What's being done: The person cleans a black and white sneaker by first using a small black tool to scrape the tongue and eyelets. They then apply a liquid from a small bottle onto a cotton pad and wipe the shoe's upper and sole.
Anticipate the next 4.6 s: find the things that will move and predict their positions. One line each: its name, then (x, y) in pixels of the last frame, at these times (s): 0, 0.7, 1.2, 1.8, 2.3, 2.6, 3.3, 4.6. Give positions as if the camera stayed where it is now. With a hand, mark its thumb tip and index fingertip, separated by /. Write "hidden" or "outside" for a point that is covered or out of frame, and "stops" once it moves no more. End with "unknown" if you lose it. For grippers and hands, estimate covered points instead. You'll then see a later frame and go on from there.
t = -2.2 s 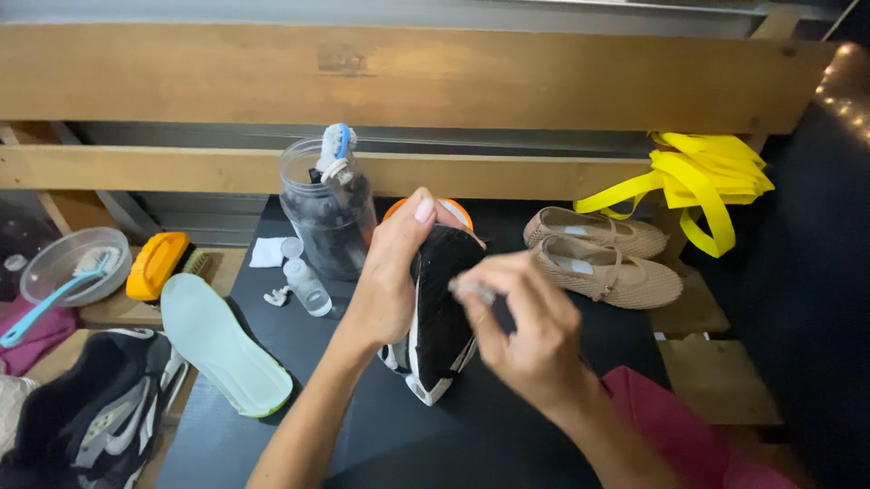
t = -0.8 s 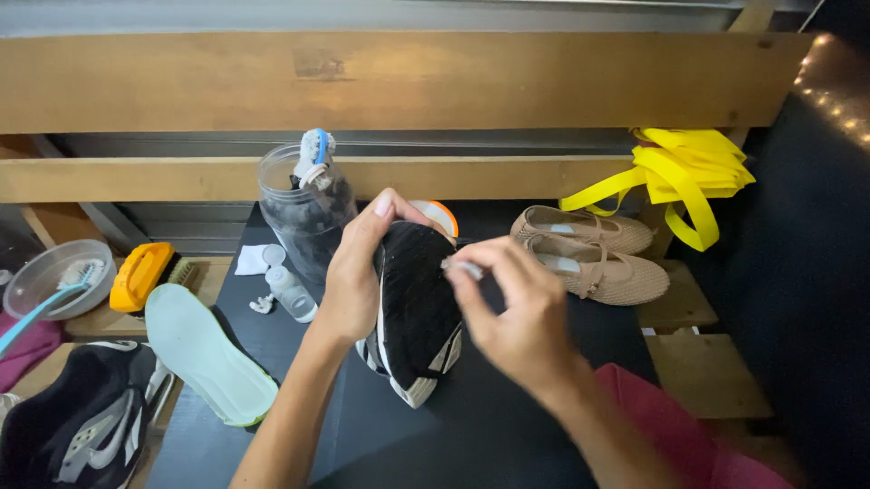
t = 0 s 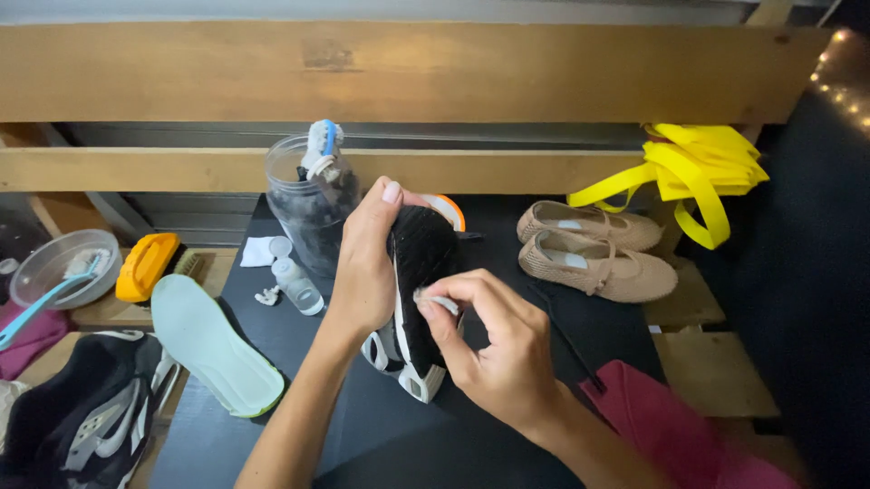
folded white cotton pad: (438, 302) (442, 295) (443, 297) (439, 309) (446, 311) (447, 313) (452, 321) (463, 311)
left hand: (391, 186)/(424, 225) (399, 193)/(428, 227) (397, 191)/(430, 229) (402, 193)/(426, 231) (402, 192)/(412, 227) (403, 194)/(416, 229) (403, 198)/(419, 229) (420, 198)/(444, 230)
right hand: (430, 302)/(431, 299) (436, 300)/(440, 295) (442, 296)/(444, 305) (436, 308)/(441, 314) (441, 303)/(440, 310) (443, 305)/(442, 311) (445, 316)/(444, 322) (448, 312)/(456, 313)

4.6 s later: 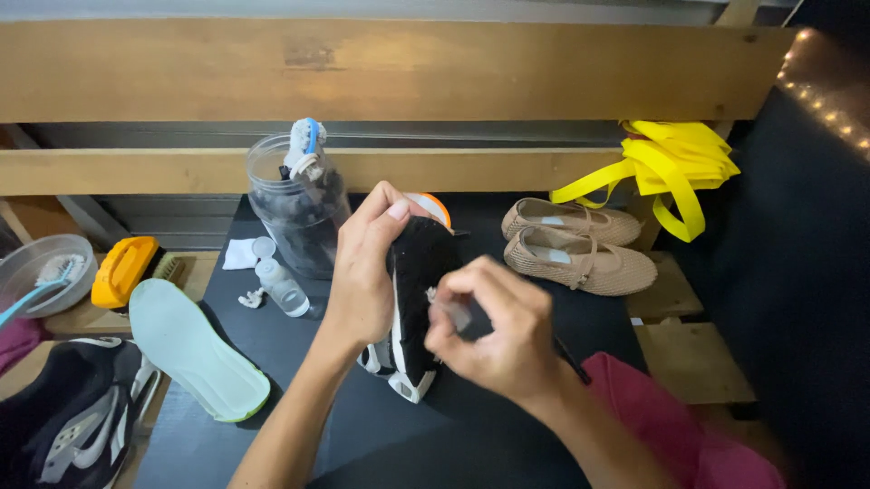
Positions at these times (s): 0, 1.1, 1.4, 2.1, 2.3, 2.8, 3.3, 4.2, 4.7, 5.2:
folded white cotton pad: (449, 307) (465, 276) (471, 272) (469, 279) (474, 269) (479, 267) (477, 270) (482, 270) (482, 269) (481, 244)
left hand: (403, 196)/(428, 228) (410, 203)/(430, 227) (408, 204)/(431, 232) (400, 201)/(427, 226) (404, 204)/(430, 227) (412, 206)/(438, 235) (400, 197)/(428, 226) (414, 210)/(436, 237) (415, 209)/(435, 230) (394, 200)/(420, 217)
right hand: (434, 308)/(442, 309) (454, 269)/(456, 273) (462, 265)/(465, 266) (462, 276)/(464, 276) (466, 263)/(469, 266) (468, 257)/(471, 263) (465, 266)/(466, 270) (475, 258)/(476, 264) (472, 259)/(475, 267) (482, 247)/(482, 245)

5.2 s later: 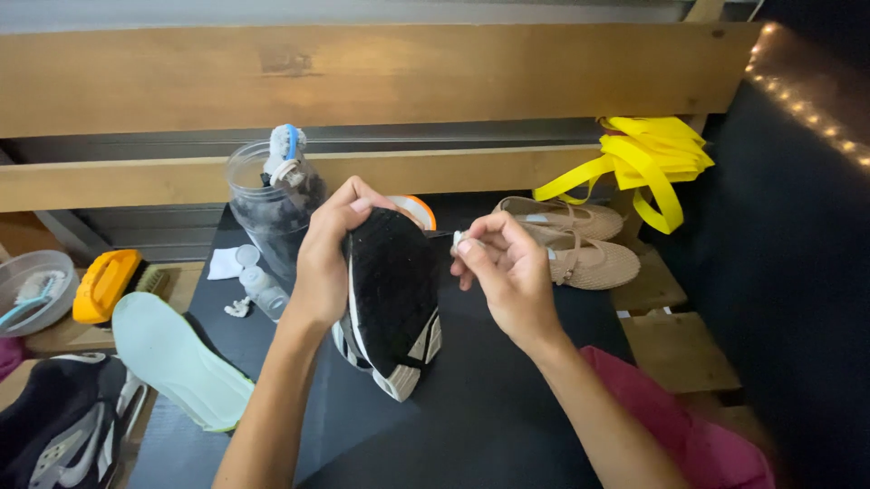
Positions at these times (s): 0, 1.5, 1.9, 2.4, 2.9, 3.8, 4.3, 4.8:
folded white cotton pad: (462, 242) (403, 294) (398, 300) (390, 313) (387, 320) (393, 317) (415, 332) (418, 337)
left hand: (371, 201)/(399, 217) (381, 193)/(426, 211) (378, 192)/(419, 210) (373, 194)/(421, 222) (376, 195)/(418, 221) (371, 196)/(415, 221) (376, 201)/(419, 221) (381, 199)/(424, 223)
right hand: (463, 245)/(463, 242) (412, 288)/(400, 291) (407, 293)/(395, 298) (399, 313)/(392, 307) (393, 315)/(393, 314) (396, 309)/(399, 310) (401, 315)/(403, 323) (405, 319)/(410, 330)

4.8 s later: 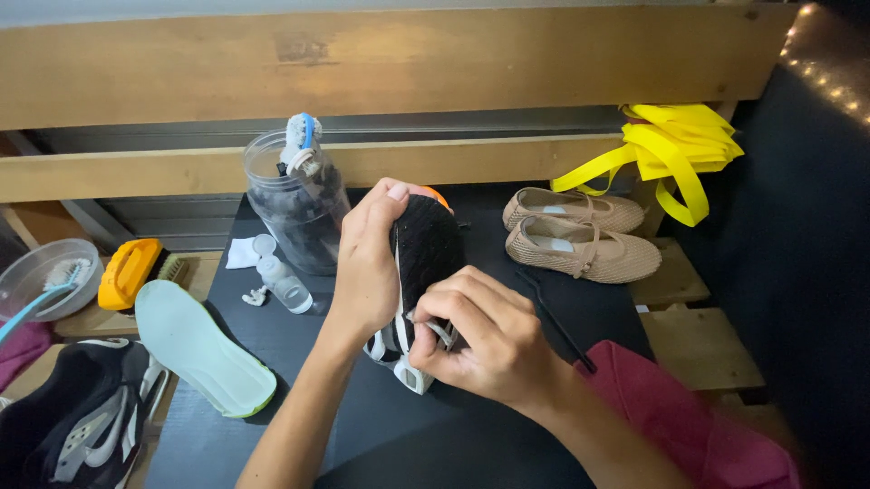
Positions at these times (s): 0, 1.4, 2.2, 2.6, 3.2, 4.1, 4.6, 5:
black and white sneaker: (416, 285) (410, 288) (409, 283) (401, 284) (398, 283) (403, 284) stops
folded white cotton pad: (434, 327) (440, 297) (438, 309) (435, 302) (428, 297) (445, 283) (455, 276) (450, 288)
left hand: (397, 187)/(440, 212) (396, 183)/(438, 200) (394, 178)/(437, 191) (386, 174)/(432, 185) (387, 175)/(436, 189) (394, 184)/(438, 201) stops
right hand: (421, 309)/(425, 320) (427, 288)/(430, 294) (423, 297)/(425, 304) (421, 290)/(420, 294) (420, 289)/(417, 294) (412, 303)/(418, 308) (454, 265)/(451, 271) (442, 278)/(441, 285)

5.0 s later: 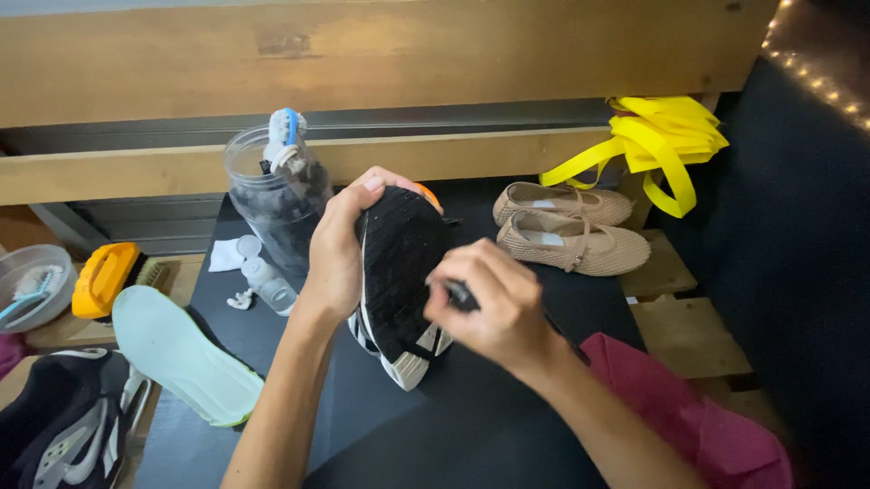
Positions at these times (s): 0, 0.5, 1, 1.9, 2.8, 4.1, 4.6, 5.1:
folded white cotton pad: (443, 285) (450, 287) (499, 220) (454, 260) (447, 270) (435, 276) (440, 296) (444, 300)
left hand: (381, 182)/(429, 197) (385, 182)/(430, 197) (381, 179)/(432, 193) (354, 181)/(410, 193) (375, 178)/(425, 191) (382, 174)/(429, 185) (386, 182)/(435, 191) (388, 184)/(437, 192)
right hand: (435, 276)/(434, 282) (437, 275)/(439, 284) (498, 216)/(499, 214) (445, 253)/(443, 253) (453, 272)/(449, 266) (432, 271)/(432, 273) (435, 287)/(437, 293) (437, 289)/(439, 294)

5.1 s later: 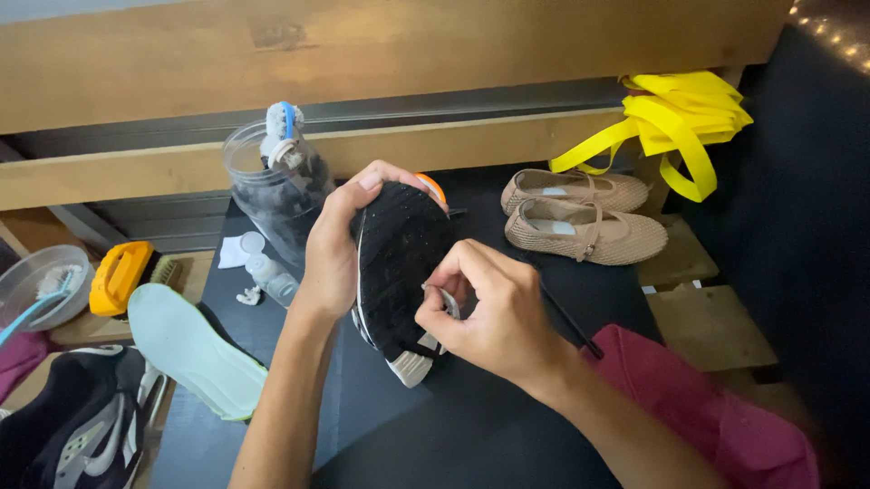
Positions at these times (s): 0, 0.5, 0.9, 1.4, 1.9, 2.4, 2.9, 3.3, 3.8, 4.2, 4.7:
black and white sneaker: (398, 280) (392, 280) (390, 280) (388, 278) (387, 277) (395, 279) (395, 280) (400, 278) (383, 292) (390, 283) (390, 281)
folded white cotton pad: (442, 296) (438, 312) (452, 249) (442, 280) (429, 297) (426, 294) (437, 305) (423, 292) (413, 298) (408, 318) (418, 315)
left hand: (380, 178)/(432, 185) (374, 171)/(427, 177) (353, 174)/(407, 181) (357, 174)/(412, 180) (359, 169)/(413, 175) (374, 173)/(425, 183) (361, 167)/(408, 177) (381, 166)/(432, 180) (358, 164)/(404, 174) (369, 165)/(375, 196) (363, 162)/(393, 201)
right hand: (435, 285)/(437, 291) (426, 306)/(432, 310) (456, 251)/(456, 245) (438, 273)/(437, 276) (425, 292)/(429, 296) (421, 286)/(420, 291) (419, 293)/(420, 296) (416, 287)/(421, 284) (406, 288)/(400, 290) (397, 304)/(396, 305) (412, 300)/(410, 302)

